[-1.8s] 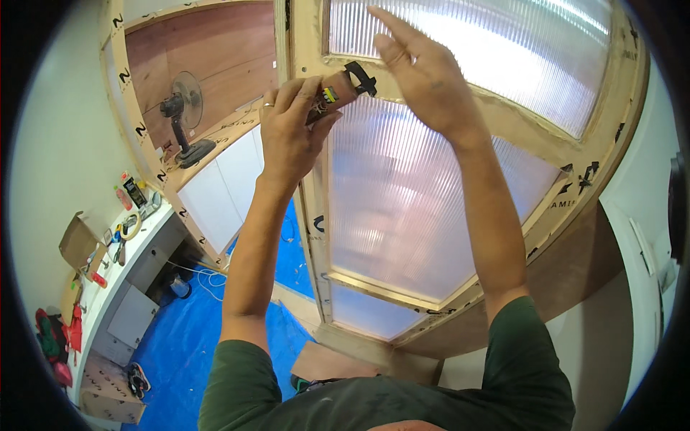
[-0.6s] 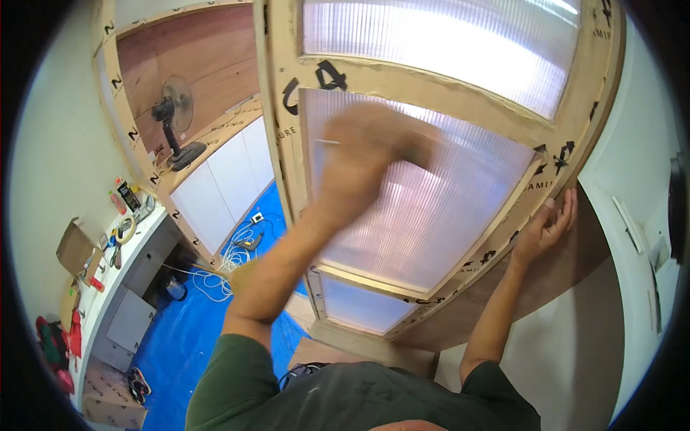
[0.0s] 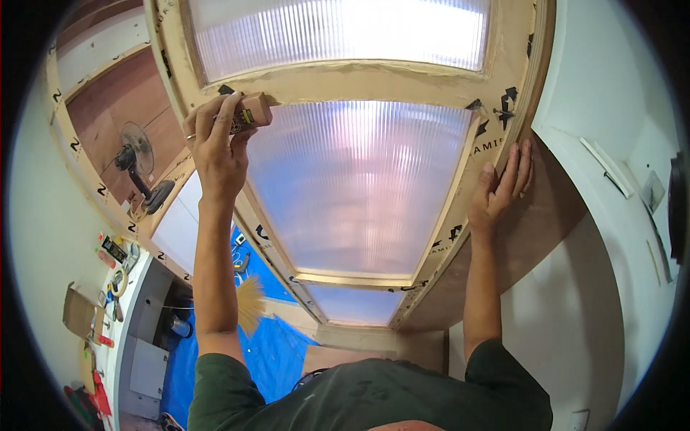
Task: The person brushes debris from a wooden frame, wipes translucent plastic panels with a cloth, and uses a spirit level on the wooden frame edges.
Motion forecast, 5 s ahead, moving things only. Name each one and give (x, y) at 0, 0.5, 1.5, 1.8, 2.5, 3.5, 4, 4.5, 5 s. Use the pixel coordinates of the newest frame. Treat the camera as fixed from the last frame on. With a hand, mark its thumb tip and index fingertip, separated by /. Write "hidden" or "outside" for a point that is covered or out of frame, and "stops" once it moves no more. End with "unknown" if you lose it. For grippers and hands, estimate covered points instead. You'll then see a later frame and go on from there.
small wooden hand plane: (244, 114) (346, 101) (248, 214) (258, 216) (247, 199) (214, 129) (254, 108) (348, 101) (472, 132)
left hand: (249, 128)/(240, 94) (352, 117)/(357, 76) (263, 207)/(239, 207) (272, 213)/(247, 212) (261, 195)/(236, 193) (235, 135)/(209, 113) (259, 120)/(254, 84) (340, 109)/(345, 82) (464, 143)/(474, 121)
right hand: (490, 164)/(515, 143) (487, 166)/(512, 144) (374, 120)/(376, 106) (355, 101)/(354, 94) (355, 104)/(356, 99) (354, 106)/(350, 100) (351, 108)/(350, 103) (392, 100)/(386, 86) (506, 131)/(504, 114)

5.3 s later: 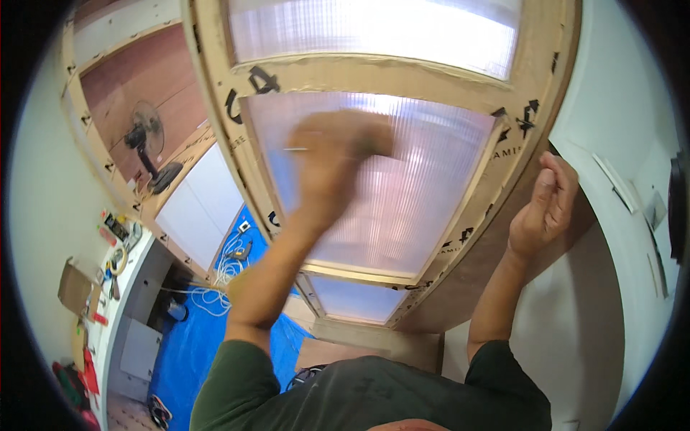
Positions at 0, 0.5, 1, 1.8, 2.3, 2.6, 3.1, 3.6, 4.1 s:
small wooden hand plane: (369, 138) (250, 116) (289, 245) (247, 285) (262, 307) (260, 311) (258, 347) (258, 350) (256, 309)
left hand: (366, 150)/(376, 129) (264, 131)/(240, 94) (304, 261)/(287, 194) (259, 299)/(245, 255) (265, 329)/(262, 280) (264, 316)/(258, 295) (245, 332)/(255, 334) (253, 335)/(261, 340) (261, 322)/(258, 302)
right hand: (547, 171)/(545, 155) (496, 179)/(497, 167) (301, 248)/(297, 228) (260, 295)/(260, 289) (268, 326)/(271, 321) (270, 311)/(267, 308) (281, 189)/(289, 175) (257, 262)/(265, 260) (277, 282)/(275, 277)

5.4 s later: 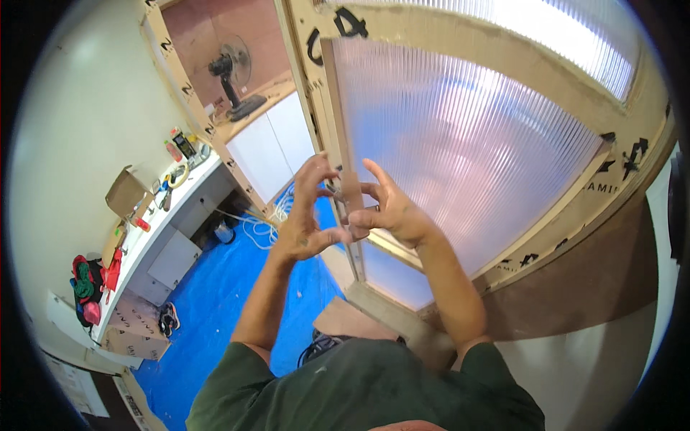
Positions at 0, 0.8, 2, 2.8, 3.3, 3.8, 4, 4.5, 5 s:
small wooden hand plane: (349, 205) (333, 202) (351, 235) (350, 226) (348, 210) (340, 164) (338, 150) (326, 86) (323, 58)
left hand: (351, 231)/(332, 167) (350, 209)/(332, 198) (361, 238)/(348, 231) (359, 231)/(346, 219) (359, 215)/(340, 201) (353, 173)/(325, 153) (351, 157)/(325, 136) (339, 96)/(312, 74) (338, 74)/(312, 46)
right hand: (352, 220)/(368, 163) (389, 262)/(383, 251) (431, 349)/(433, 348) (426, 347)/(429, 346) (424, 345)/(426, 344) (422, 340)/(424, 338) (421, 339)/(422, 338) (420, 334)/(421, 334) (419, 334)/(418, 335)

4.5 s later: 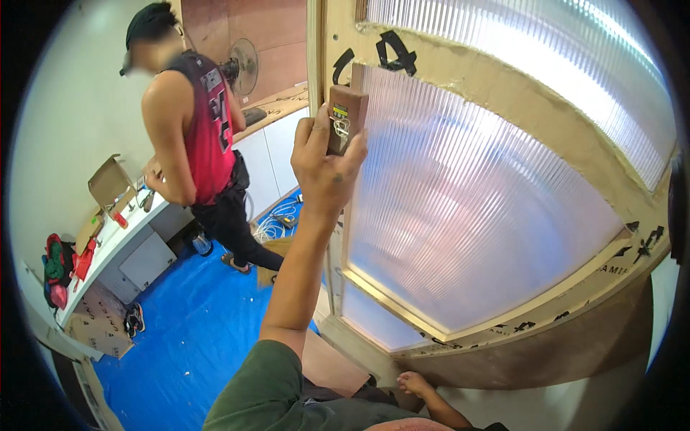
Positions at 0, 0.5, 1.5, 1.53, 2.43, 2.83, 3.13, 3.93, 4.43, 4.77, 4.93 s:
small wooden hand plane: (344, 122) (348, 88) (442, 94) (450, 96) (613, 221) (577, 290) (407, 254) (346, 247) (336, 261) (336, 268) (337, 272)
left hand: (356, 135)/(330, 104) (361, 111)/(338, 71) (420, 109)/(459, 65) (423, 109)/(464, 65) (592, 214)/(632, 199) (562, 264)/(603, 269) (394, 268)/(419, 239) (337, 265)/(346, 230) (334, 278)/(343, 247) (333, 286)/(341, 257) (333, 289)/(343, 260)
right hand: (395, 379)/(396, 379) (394, 379)/(393, 379) (392, 373)/(391, 374) (391, 373)/(391, 374) (390, 382)/(390, 383) (393, 385)/(393, 385) (529, 308)/(537, 304) (634, 252)/(640, 245) (635, 255)/(641, 243) (635, 245)/(643, 235) (633, 242)/(641, 236)

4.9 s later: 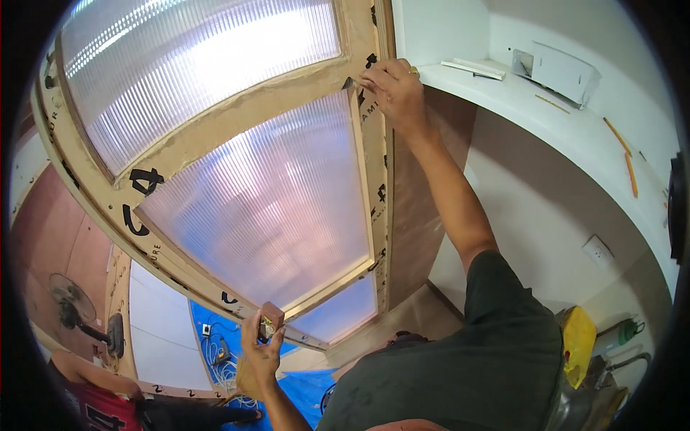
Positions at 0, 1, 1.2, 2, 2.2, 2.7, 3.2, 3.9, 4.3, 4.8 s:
small wooden hand plane: (270, 322) (281, 328) (277, 330) (283, 328) (283, 330) (288, 328) (292, 327) (296, 333) stops
left hand: (283, 331)/(262, 313) (295, 336)/(275, 319) (293, 338)/(272, 323) (296, 335)/(277, 320) (297, 336)/(278, 321) (302, 336)/(284, 320) (305, 335)/(287, 320) (310, 339)/(292, 325) stops
right hand: (366, 83)/(365, 75) (367, 83)/(365, 72) (367, 83)/(369, 75) (366, 82)/(364, 69) (368, 82)/(362, 72) (370, 83)/(363, 73) (371, 87)/(359, 80) (369, 90)/(361, 81) (363, 83)/(366, 75) (360, 66)/(362, 60)

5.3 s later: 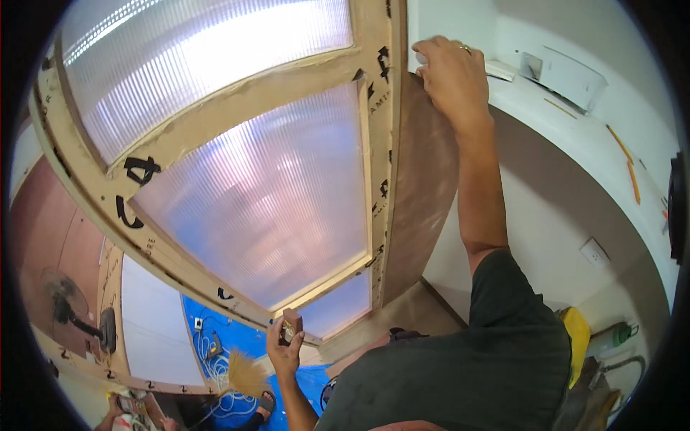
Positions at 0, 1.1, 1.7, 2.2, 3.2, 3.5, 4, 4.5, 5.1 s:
small wooden hand plane: (289, 328) (166, 264) (189, 315) (277, 340) (281, 341) (274, 328) (271, 325) (271, 320) (264, 310)
left hand: (303, 334)/(284, 320) (175, 276)/(145, 258) (187, 324)/(178, 304) (290, 351)/(233, 323) (292, 333)/(276, 341) (283, 321)/(267, 328) (279, 317)/(264, 324) (281, 315)/(263, 321) (271, 304)/(250, 316)
right hand: (422, 63)/(420, 54) (338, 195)/(332, 187) (231, 202)/(223, 196) (293, 344)/(270, 334) (387, 316)/(388, 313) (422, 311)/(422, 310) (442, 301)/(444, 300) (417, 302)/(416, 301) (412, 302)/(412, 301)

